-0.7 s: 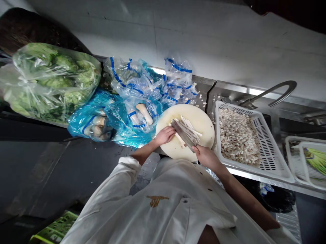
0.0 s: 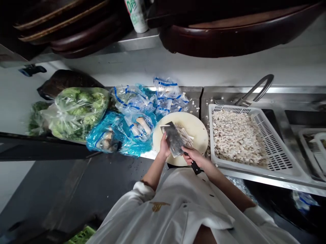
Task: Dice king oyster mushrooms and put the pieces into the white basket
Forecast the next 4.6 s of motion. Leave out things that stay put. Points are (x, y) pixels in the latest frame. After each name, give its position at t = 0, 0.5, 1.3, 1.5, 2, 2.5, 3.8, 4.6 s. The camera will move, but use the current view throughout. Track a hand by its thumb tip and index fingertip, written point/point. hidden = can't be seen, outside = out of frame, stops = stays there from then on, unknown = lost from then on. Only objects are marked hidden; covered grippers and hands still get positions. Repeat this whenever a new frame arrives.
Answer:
steel cleaver with black handle: (176, 141) (200, 135) (206, 139) (205, 139) (193, 132) (199, 138) (191, 130) (184, 126)
bunch of king oyster mushroom strips: (183, 138) (183, 138) (183, 138) (183, 138) (183, 138) (183, 141) (179, 135) (175, 133)
left hand: (166, 133)/(172, 135) (167, 137)/(165, 138) (155, 125)/(156, 130) unknown
right hand: (181, 146)/(184, 153) (203, 144)/(206, 148) (207, 146)/(206, 151) (206, 147)/(205, 153) (199, 144)/(199, 145) (203, 150)/(203, 152) (198, 141)/(198, 143) (189, 136)/(191, 139)

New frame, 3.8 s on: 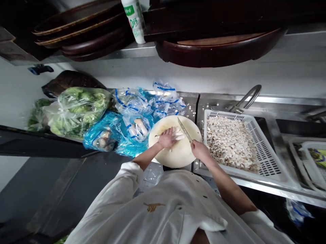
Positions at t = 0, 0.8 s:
steel cleaver with black handle: (186, 132) (180, 127)
right hand: (191, 143)/(192, 145) (183, 138)/(185, 140)

